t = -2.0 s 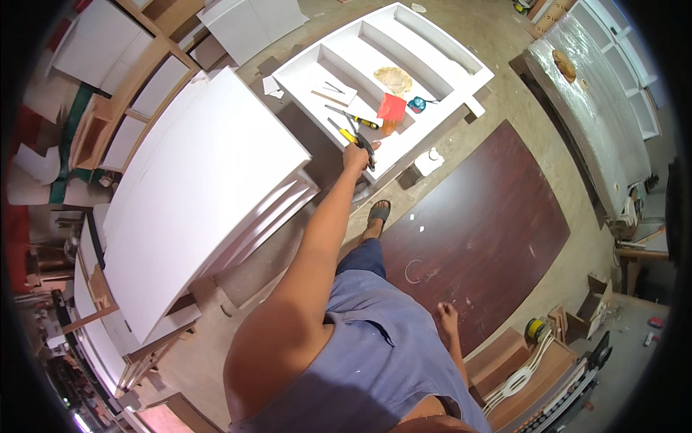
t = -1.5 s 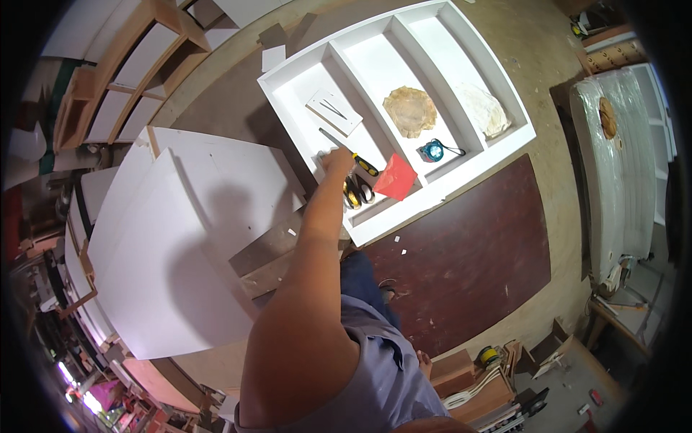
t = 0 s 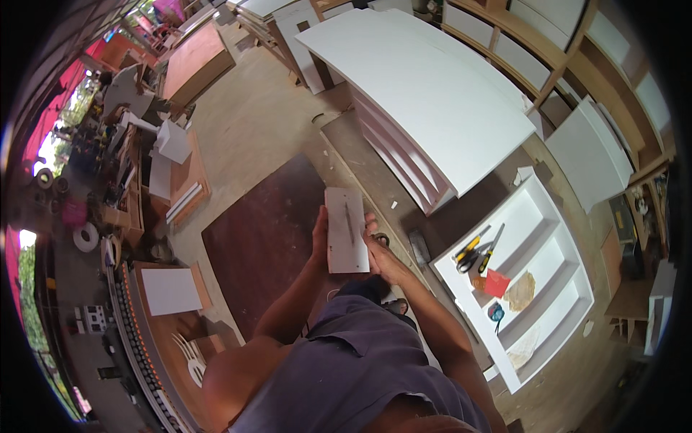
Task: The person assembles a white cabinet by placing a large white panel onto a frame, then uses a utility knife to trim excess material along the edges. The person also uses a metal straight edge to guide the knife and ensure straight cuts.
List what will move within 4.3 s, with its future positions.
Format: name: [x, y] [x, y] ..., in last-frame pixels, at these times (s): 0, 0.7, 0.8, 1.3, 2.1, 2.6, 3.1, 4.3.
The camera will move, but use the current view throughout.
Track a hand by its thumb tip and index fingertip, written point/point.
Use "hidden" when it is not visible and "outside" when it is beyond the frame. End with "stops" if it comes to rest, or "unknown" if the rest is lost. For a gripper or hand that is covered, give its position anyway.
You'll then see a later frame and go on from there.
white edge trimmer block with blade: [346, 229] [286, 54] [291, 53] [296, 54] [334, 85] [393, 139] [454, 218] [506, 231]
left hand: [324, 206]/[368, 209] [272, 41]/[286, 44] [278, 36]/[290, 40] [284, 36]/[290, 39] [330, 69]/[331, 70] [388, 122]/[396, 125] [454, 212]/[430, 198] [507, 232]/[504, 218]
right hand: [364, 232]/[352, 241] [446, 115]/[449, 93] [445, 115]/[449, 93] [446, 112]/[447, 91] [440, 104]/[444, 88] [438, 101]/[443, 87] [439, 103]/[444, 89] [430, 367]/[426, 370]

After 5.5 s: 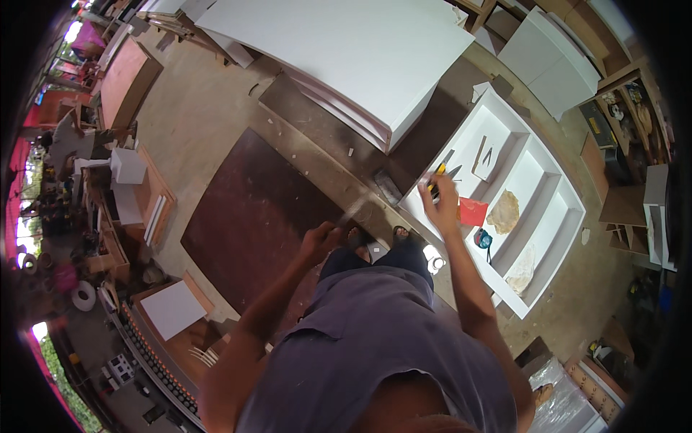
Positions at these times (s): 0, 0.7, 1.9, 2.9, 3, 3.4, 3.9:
metal file with black and yellow handle: [339, 223] [363, 137] [377, 130] [379, 137] [372, 91] [350, 86] [373, 143]
left hand: [336, 230]/[337, 230] [352, 172]/[357, 143] [363, 151]/[374, 125] [361, 156]/[374, 132] [363, 117]/[373, 95] [346, 111]/[349, 88] [352, 143]/[360, 116]
right hand: [421, 186]/[426, 178] [397, 112]/[394, 85] [393, 31]/[401, 17] stops

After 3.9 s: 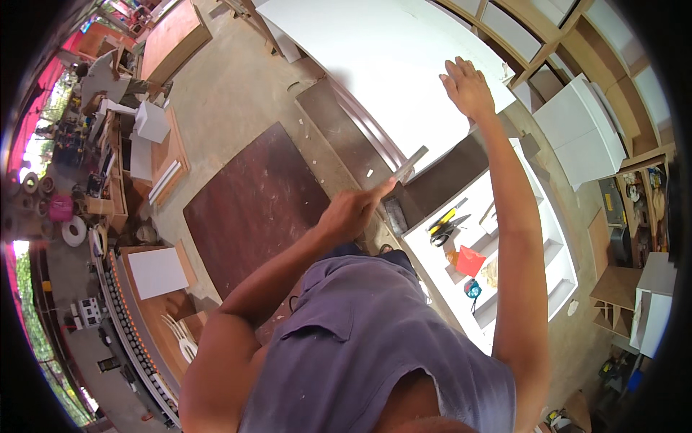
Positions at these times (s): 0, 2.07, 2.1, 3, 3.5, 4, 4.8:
metal file with black and yellow handle: [397, 176] [361, 85] [364, 94] [366, 122] [348, 74] [352, 71] [347, 91]
left hand: [377, 171]/[391, 148] [356, 139]/[370, 118] [353, 137]/[365, 116] [348, 131]/[362, 115] [339, 94]/[354, 74] [337, 103]/[354, 81] [328, 114]/[344, 96]
right hand: [445, 73]/[451, 59] [412, 63]/[415, 51] [409, 62]/[412, 51] [415, 62]/[421, 48] [414, 58]/[423, 48] [387, 38]/[387, 33] [387, 40]/[389, 35]

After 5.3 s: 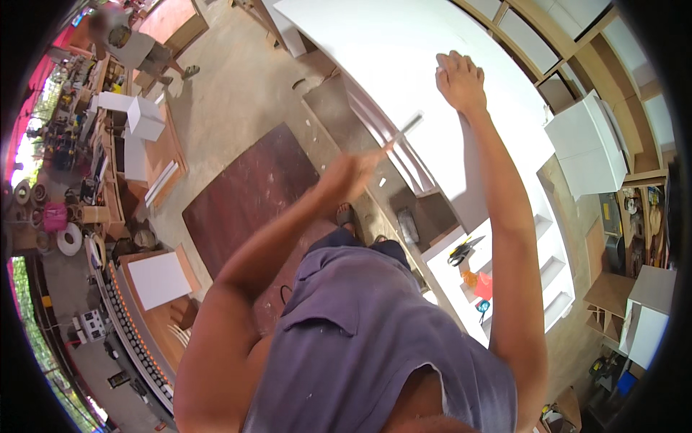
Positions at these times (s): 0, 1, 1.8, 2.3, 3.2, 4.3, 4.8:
metal file with black and yellow handle: [393, 142] [375, 143] [364, 93] [354, 85] [356, 74] [347, 63] [341, 71]
left hand: [368, 163]/[386, 141] [357, 146]/[373, 127] [344, 114]/[360, 95] [339, 120]/[352, 100] [348, 100]/[357, 91] [334, 81]/[347, 65] [327, 90]/[337, 77]
right hand: [441, 73]/[442, 57] [444, 72]/[446, 62] [408, 151]/[412, 87] [418, 102]/[429, 59] [398, 22]/[409, 22] [397, 29]/[398, 20] [397, 32]/[399, 20]

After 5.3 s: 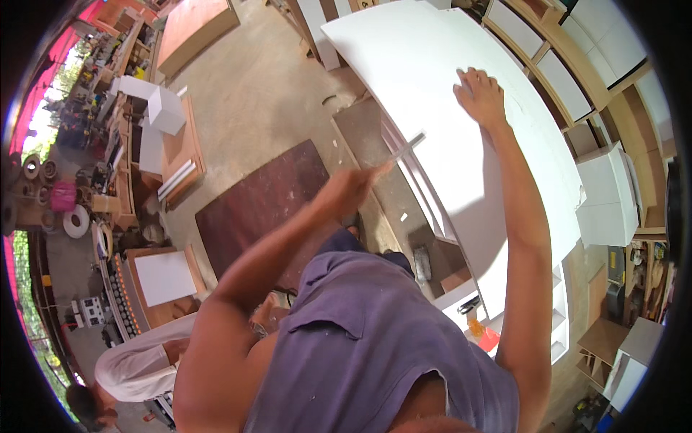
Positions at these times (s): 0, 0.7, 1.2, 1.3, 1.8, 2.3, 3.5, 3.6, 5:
metal file with black and yellow handle: [393, 159] [382, 153] [378, 69] [382, 92] [371, 135] [364, 51] [345, 51] [340, 93] [335, 43]
left hand: [374, 160]/[392, 143] [359, 161]/[378, 142] [361, 108]/[378, 87] [362, 121]/[379, 98] [352, 137]/[372, 113] [350, 73]/[365, 50] [330, 73]/[344, 51] [325, 99]/[341, 76] [316, 67]/[332, 50]
right hand: [459, 88]/[465, 71] [430, 53]/[431, 39] [418, 48]/[418, 36] [423, 49]/[424, 37] [425, 52]/[429, 39] [421, 53]/[424, 38] [386, 27]/[388, 14] [392, 26]/[394, 14] [378, 18]/[380, 13]

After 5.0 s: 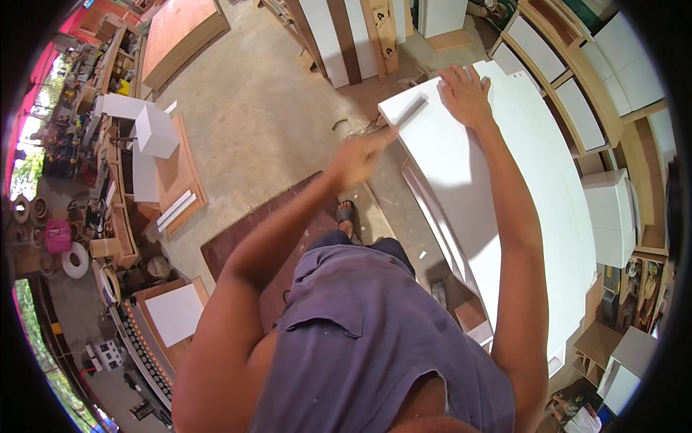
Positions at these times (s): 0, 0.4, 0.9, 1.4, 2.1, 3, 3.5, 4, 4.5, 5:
metal file with black and yellow handle: [396, 127] [388, 136] [398, 91] [386, 111] [401, 115] [348, 132] [383, 129] [385, 120] [392, 111] [381, 128]
left hand: [370, 159]/[393, 138] [360, 158]/[381, 142] [373, 115]/[395, 97] [365, 123]/[388, 107] [381, 138]/[405, 114] [344, 140]/[352, 128] [369, 154]/[381, 132] [370, 141]/[384, 125] [381, 129]/[393, 110] [367, 147]/[381, 127]
right hand: [444, 85]/[444, 74] [447, 88]/[446, 76] [446, 87]/[445, 75] [449, 91]/[448, 78] [446, 87]/[445, 74] [391, 107]/[404, 109] [387, 103]/[409, 67] [385, 105]/[416, 57] stops

